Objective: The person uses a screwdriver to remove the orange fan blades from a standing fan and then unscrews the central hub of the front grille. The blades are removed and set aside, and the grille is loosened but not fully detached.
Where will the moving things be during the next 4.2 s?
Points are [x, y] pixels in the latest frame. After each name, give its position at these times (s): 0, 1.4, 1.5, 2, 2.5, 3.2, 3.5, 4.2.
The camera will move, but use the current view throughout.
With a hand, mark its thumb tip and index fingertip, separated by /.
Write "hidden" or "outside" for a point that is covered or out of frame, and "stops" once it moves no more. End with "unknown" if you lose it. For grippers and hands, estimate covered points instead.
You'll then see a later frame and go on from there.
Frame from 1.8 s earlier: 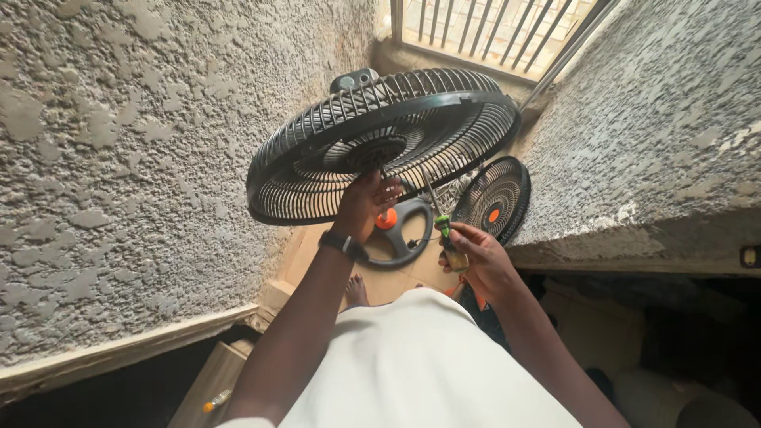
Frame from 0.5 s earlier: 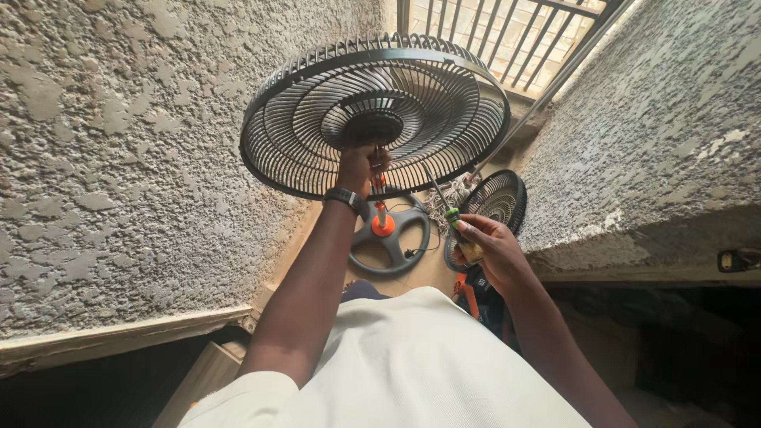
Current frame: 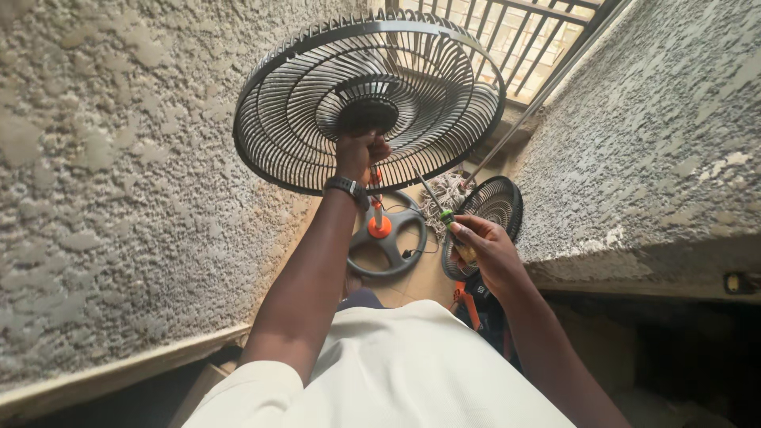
green-handled screwdriver: [447, 218] [450, 221] [453, 221] [465, 221] [440, 190] [388, 118] [396, 102] [395, 104]
black standing fan: [367, 115] [380, 88] [380, 88] [356, 77] [330, 75] [326, 62] [325, 53] [324, 45]
left hand: [374, 128]/[379, 127] [385, 103]/[388, 101] [386, 101]/[390, 100] [360, 88]/[363, 85] [337, 84]/[341, 85] [340, 79]/[336, 87] [336, 70]/[328, 71] [334, 63]/[326, 62]
right hand: [455, 226]/[446, 224] [459, 228]/[452, 226] [464, 230]/[455, 228] [474, 229]/[465, 226] [447, 198]/[440, 196] [387, 132]/[393, 123] [394, 113]/[400, 101] [398, 113]/[398, 99]

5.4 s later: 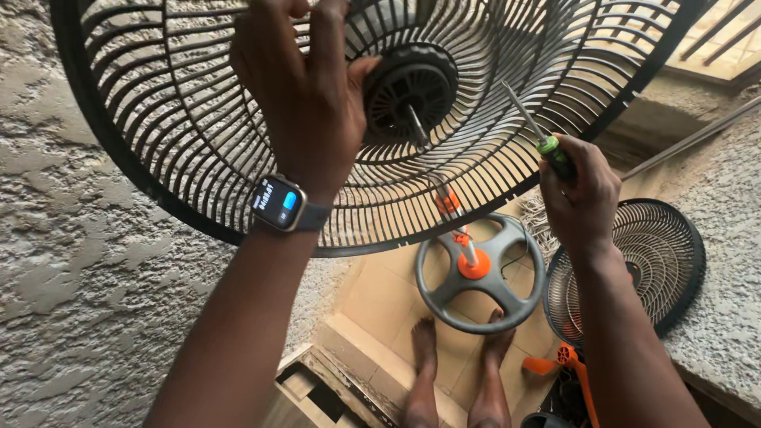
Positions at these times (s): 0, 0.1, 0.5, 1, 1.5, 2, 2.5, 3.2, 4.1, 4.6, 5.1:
green-handled screwdriver: [547, 144] [545, 146] [542, 144] [460, 186] [475, 198] [469, 197] [469, 182] [471, 190] [468, 167] [466, 167] [445, 211]
black standing fan: [408, 93] [407, 93] [404, 87] [398, 87] [391, 87] [388, 85] [386, 86] [365, 68] [380, 77] [381, 89] [381, 128]
left hand: [377, 52]/[342, 1] [371, 48]/[345, 4] [362, 63]/outside [363, 58]/outside [352, 66]/outside [353, 59]/outside [361, 63]/[335, 5] [321, 55]/outside [357, 52]/[329, 16] [348, 65]/[323, 32] [335, 107]/[297, 88]
right hand: [543, 162]/[556, 143] [541, 163]/[554, 145] [533, 166]/[549, 144] [463, 231]/[473, 179] [478, 236]/[488, 202] [468, 231]/[481, 196] [462, 214]/[479, 181] [463, 218]/[482, 199] [465, 194]/[480, 178] [464, 197]/[480, 177] [457, 243]/[462, 217]

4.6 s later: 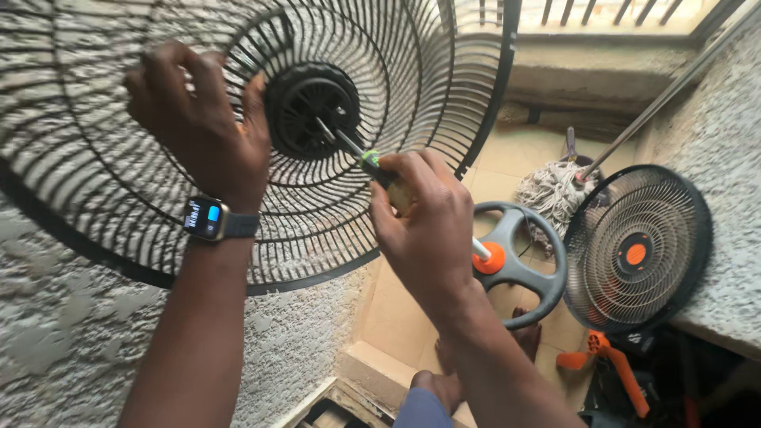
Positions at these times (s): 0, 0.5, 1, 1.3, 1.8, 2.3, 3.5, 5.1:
green-handled screwdriver: [370, 159] [363, 203] [436, 244] [447, 245] [467, 236] [489, 235] [475, 236] [485, 222]
black standing fan: [312, 111] [284, 141] [336, 184] [358, 182] [371, 169] [384, 171] stops
left hand: [259, 94]/[223, 70] [238, 130]/[193, 120] [288, 180]/[248, 178] [308, 179]/[272, 171] [353, 230]/[303, 193] [368, 229]/[378, 232] [359, 224]/[374, 213] unknown
right hand: [376, 187]/[385, 166] [377, 231]/[382, 206] [454, 275]/[449, 248] [475, 290]/[471, 242] [483, 285]/[476, 240] [502, 280]/[498, 236] [490, 274]/[485, 228] [518, 256]/[501, 218]

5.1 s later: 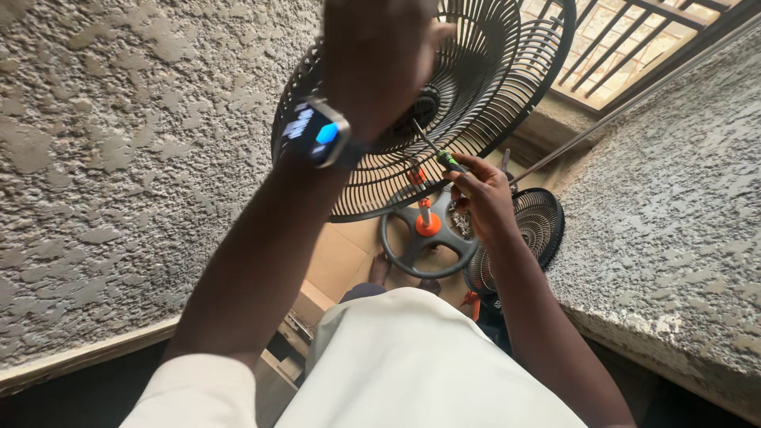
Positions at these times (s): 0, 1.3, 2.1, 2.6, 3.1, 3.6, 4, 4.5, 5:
right hand: [454, 174]/[451, 157] [444, 176]/[447, 153] [446, 181]/[443, 163] [443, 187]/[444, 167] [445, 184]/[442, 167] [449, 177]/[449, 162] stops

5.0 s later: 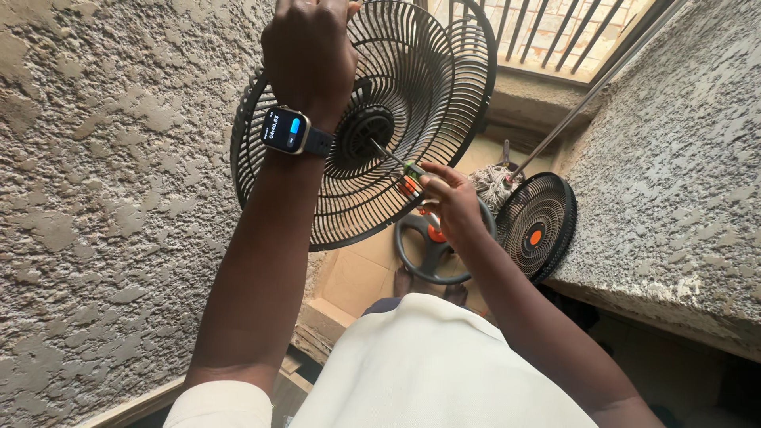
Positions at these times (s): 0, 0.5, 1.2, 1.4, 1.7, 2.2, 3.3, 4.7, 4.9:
left hand: outside [336, 7]/outside [310, 13]/[321, 16] [305, 14]/[323, 1] [320, 11]/[329, 14] [318, 11]/[323, 23] [315, 11]/outside [307, 23]/outside [308, 24]/outside
right hand: [424, 180]/[420, 168] [412, 183]/[412, 173] [423, 180]/[418, 170] [416, 186]/[416, 168] [428, 177]/[422, 171] [424, 181]/[424, 167] [419, 179]/[415, 171] [429, 177]/[425, 172] [438, 171]/[425, 172]

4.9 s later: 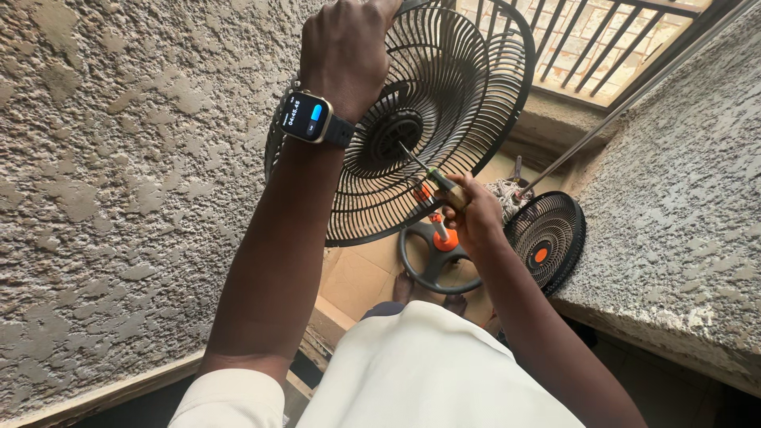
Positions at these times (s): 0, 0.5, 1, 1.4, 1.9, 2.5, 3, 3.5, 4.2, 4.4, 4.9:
left hand: [357, 21]/outside [356, 21]/outside [355, 22]/outside [356, 26]/outside [353, 27]/outside [363, 14]/outside [360, 10]/[376, 3] [361, 12]/outside [371, 4]/outside [377, 4]/[377, 1] [367, 3]/[366, 10]
right hand: [462, 178]/[448, 178] [457, 183]/[445, 179] [457, 182]/[450, 177] [446, 188]/[443, 178] [452, 190]/[449, 178] [456, 188]/[448, 176] [459, 187]/[449, 178] [447, 193]/[448, 176] [451, 189]/[448, 177] [457, 187]/[447, 179] [459, 185]/[448, 179]

